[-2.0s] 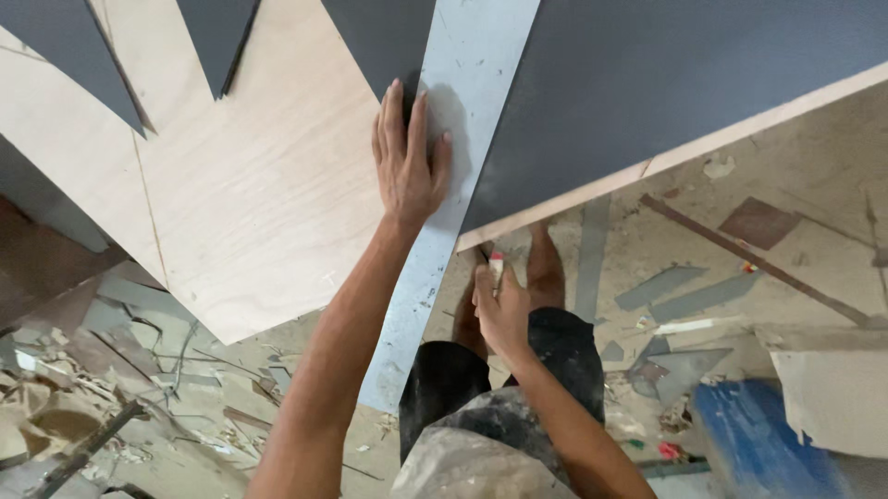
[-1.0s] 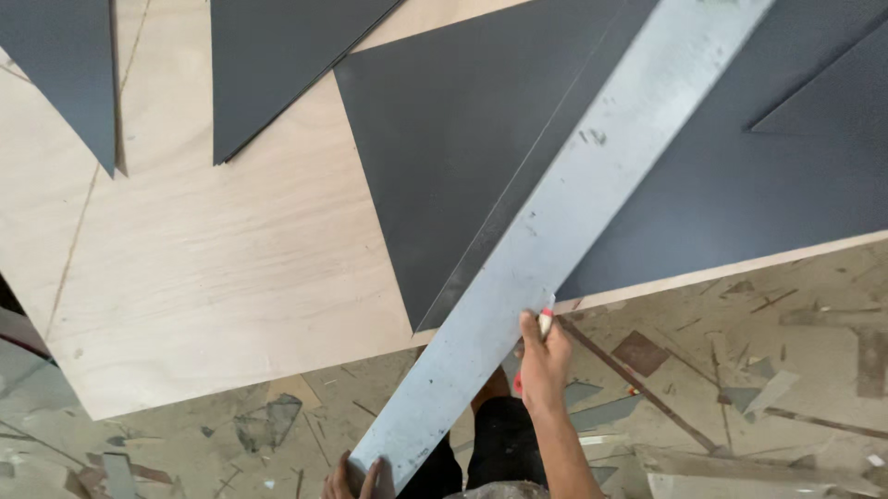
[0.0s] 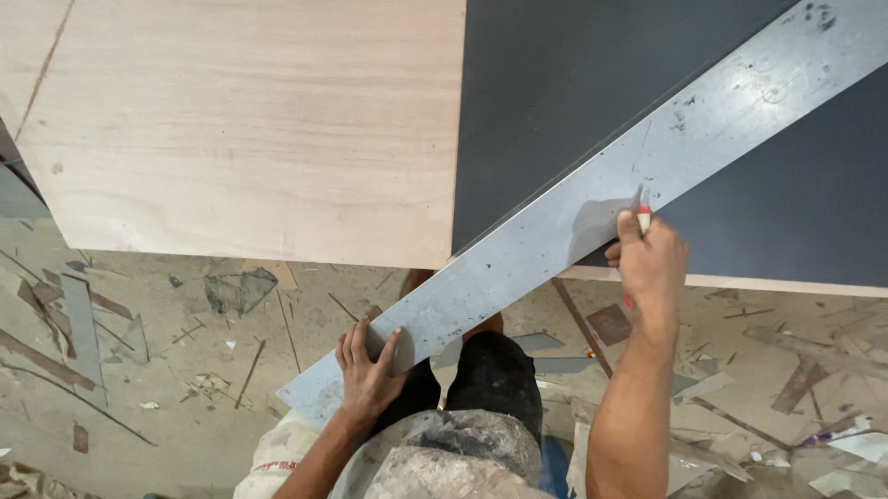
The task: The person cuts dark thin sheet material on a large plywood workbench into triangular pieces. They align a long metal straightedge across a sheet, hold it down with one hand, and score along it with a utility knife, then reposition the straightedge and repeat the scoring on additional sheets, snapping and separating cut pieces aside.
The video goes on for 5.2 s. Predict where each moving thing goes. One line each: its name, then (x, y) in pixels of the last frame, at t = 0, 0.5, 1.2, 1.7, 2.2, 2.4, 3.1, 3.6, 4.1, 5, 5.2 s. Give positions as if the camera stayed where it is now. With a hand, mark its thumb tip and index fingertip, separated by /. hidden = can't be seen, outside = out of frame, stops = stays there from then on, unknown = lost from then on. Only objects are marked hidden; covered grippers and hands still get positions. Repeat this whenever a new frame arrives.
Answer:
long metal straightedge: (631, 180) (619, 183) (660, 138) (659, 129) (667, 138) (672, 129) (664, 147) (630, 157) (615, 160) (644, 163) (640, 180)
red utility knife: (642, 233) (645, 232) (730, 100) (709, 113) (717, 117) (719, 115) (724, 123) (706, 126) (694, 159) (736, 91) (743, 102)
dark triangular cut piece: (569, 76) (569, 76) (569, 76) (583, 33) (584, 33) (582, 37) (585, 32) (583, 26) (647, 72) outside outside
left hand: (408, 362)/(397, 329) (407, 358)/(400, 328) (514, 56)/(446, 12) (488, 33)/(470, 41) (493, 18)/(487, 33) outside (498, 36)/(447, 14) (504, 73)/(496, 78) (539, 159)/(537, 148) outside outside
right hand: (624, 210)/(617, 234) (623, 206)/(620, 236) (696, 74)/(734, 60) (688, 89)/(724, 73) (699, 89)/(736, 74) (699, 86)/(737, 70) (707, 88)/(744, 75) (692, 88)/(737, 64) (679, 94)/(714, 63) (723, 73)/(758, 55) (731, 85)/(768, 70)

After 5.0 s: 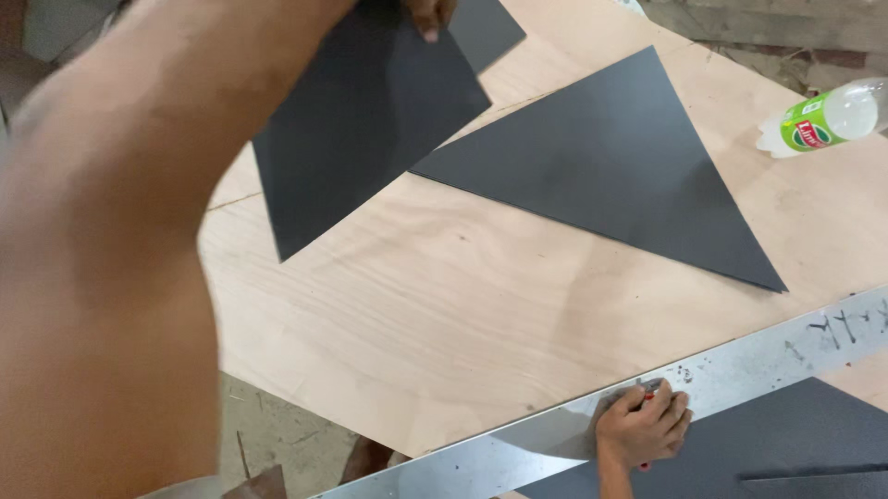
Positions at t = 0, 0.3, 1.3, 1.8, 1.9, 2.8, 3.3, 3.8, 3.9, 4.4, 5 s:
long metal straightedge: (583, 430) (579, 444) (592, 441) (586, 447) (586, 443) (594, 430) (595, 430) (587, 435) (591, 439) (604, 424) (558, 366)
red utility knife: (648, 405) (652, 414) (660, 415) (658, 415) (657, 413) (640, 414) (638, 415) (648, 417) (647, 417) (631, 413) outside
dark triangular cut piece: (361, 118) (390, 136) (418, 73) (423, 79) (425, 71) (410, 97) (431, 62) (433, 76) (432, 79) (482, 212) (482, 212)
left hand: (447, 47)/(447, 42) (445, 151)/(455, 74) (389, 165)/(338, 111) (407, 173)/(352, 111) (399, 166)/(347, 110) (380, 166)/(336, 115) (386, 166)/(359, 117) (406, 172)/(367, 134) (407, 173)/(369, 136) (409, 480)/(415, 422) (323, 456)/(349, 408)
right hand: (641, 389)/(662, 386) (645, 400)/(667, 399) (650, 403)/(676, 401) (651, 399)/(673, 398) (650, 399)/(673, 396) (638, 402)/(659, 397) (635, 399)/(656, 398) (640, 401)/(665, 398) (641, 400)/(664, 396) (622, 396)/(649, 392) outside

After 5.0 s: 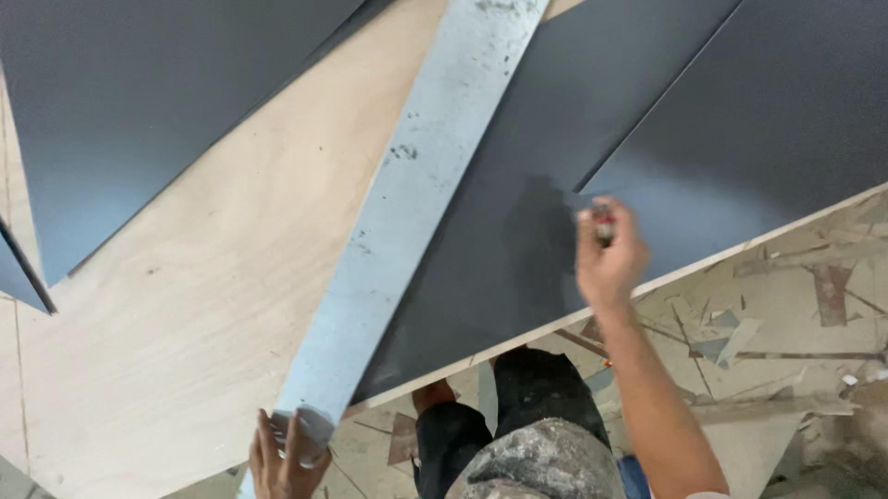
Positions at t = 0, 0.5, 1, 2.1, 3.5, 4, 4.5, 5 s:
long metal straightedge: (388, 229) (318, 227) (318, 215) stops
red utility knife: (604, 226) (612, 226) (634, 329) (575, 267) (693, 277) (747, 271) outside outside
large dark gray sheet: (555, 222) (555, 222) (555, 222) (546, 181) (856, 89) outside (866, 123) outside
dark triangular template sheet: (763, 118) (756, 148) (729, 129) (688, 116) (790, 114) outside outside outside
left hand: (321, 443)/(295, 408) (254, 427)/(230, 380) (336, 369)/(305, 345) (372, 286)/(340, 284) (454, 326)/(442, 316) (476, 228)/(456, 210) (666, 114)/(627, 86) outside/(633, 4)
right hand: (586, 213)/(599, 201) (605, 227)/(612, 202) (649, 288)/(656, 290) (599, 218)/(606, 222) (708, 221)/(703, 218) (784, 206)/(788, 208) outside outside

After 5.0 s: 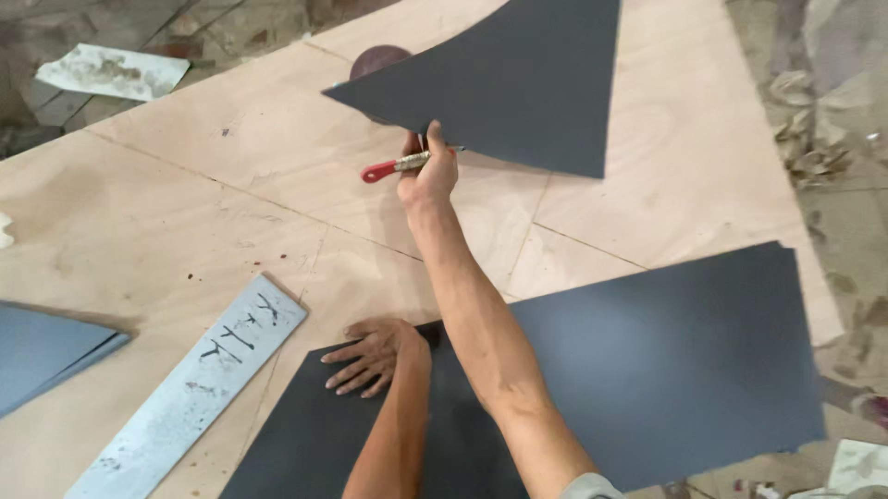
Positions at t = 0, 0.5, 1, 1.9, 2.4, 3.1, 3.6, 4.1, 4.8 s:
red utility knife: (405, 164) (363, 124) (359, 124) (469, 185) (759, 461) hidden hidden outside outside
large dark gray sheet: (583, 395) (583, 395) (583, 395) (583, 395) (583, 395) (583, 395) (583, 395) (509, 389) (489, 432)
dark triangular template sheet: (513, 97) (492, 75) (484, 71) (601, 50) (706, 377) (391, 385) (347, 418) (345, 439) (333, 445)
left hand: (320, 338)/(288, 371) (326, 358)/(298, 385) (324, 361)/(297, 386) (336, 344)/(309, 374) (379, 356)/(330, 368) outside outside outside outside
right hand: (437, 106)/(433, 110) (387, 75)/(387, 87) (384, 77)/(379, 87) (477, 145)/(482, 158) (768, 397)/(800, 424) (505, 416)/(518, 399) (470, 397)/(468, 371) (503, 455)/(509, 452) (459, 450)/(465, 457)

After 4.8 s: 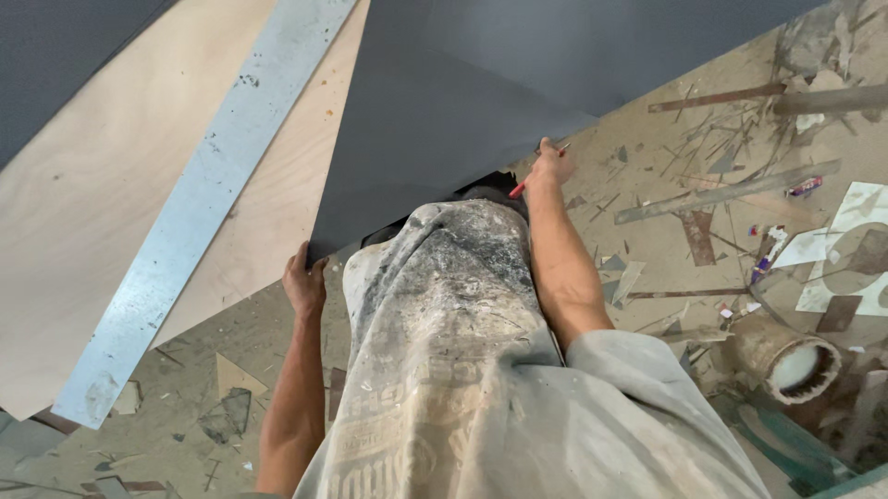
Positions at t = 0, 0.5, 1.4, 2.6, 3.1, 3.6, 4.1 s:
red utility knife: (534, 177) (536, 167) (538, 174) (554, 161) (578, 131) (588, 143) (588, 141)
large dark gray sheet: (597, 49) outside outside outside outside outside outside
dark triangular template sheet: (423, 132) (412, 125) (418, 134) (446, 138) (461, 80) (453, 87) (465, 83)
left hand: (325, 257)/(306, 238) (322, 249)/(309, 234) (311, 256)/(306, 245) (334, 259)/(330, 247) (333, 207)/(326, 194) (341, 212)/(333, 197) (345, 213)/(335, 201)
right hand: (548, 122)/(553, 132) (549, 117)/(554, 119) (554, 126)/(556, 131) (577, 120)/(586, 114) (595, 93)/(601, 86) (595, 105)/(603, 103) (596, 100)/(611, 97)

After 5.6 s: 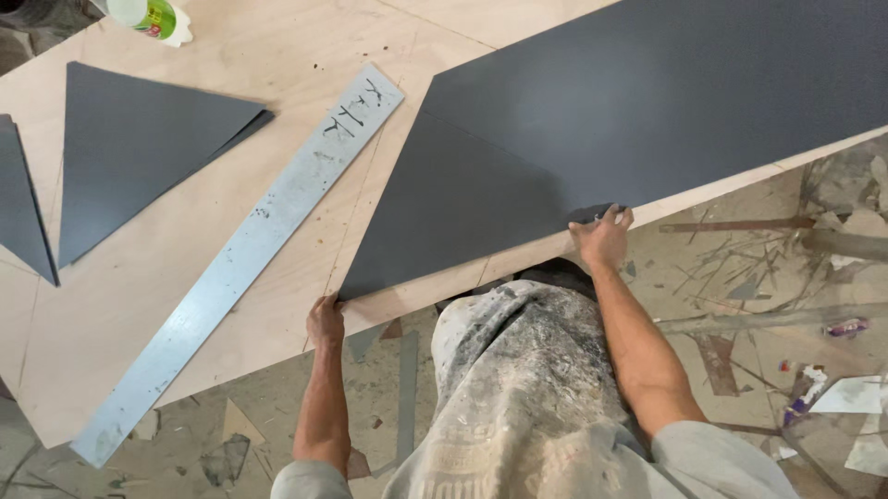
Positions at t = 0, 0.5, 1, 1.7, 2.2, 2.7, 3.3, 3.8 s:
red utility knife: (599, 222) (603, 216) (606, 217) (611, 224) (673, 268) (552, 165) (459, 126) (460, 130)
left hand: (341, 297)/(337, 288) (341, 297)/(339, 287) (343, 299)/(339, 290) (496, 199)/(445, 157) (493, 208)/(429, 165) (508, 210)/(451, 159) (490, 209)/(459, 154) (491, 211)/(461, 156)
right hand: (569, 224)/(620, 203) (576, 221)/(624, 199) (577, 222)/(626, 200) (580, 230)/(626, 208) (624, 246)/(625, 244) (540, 161)/(524, 154) (457, 131)/(473, 129) (458, 137)/(476, 132)

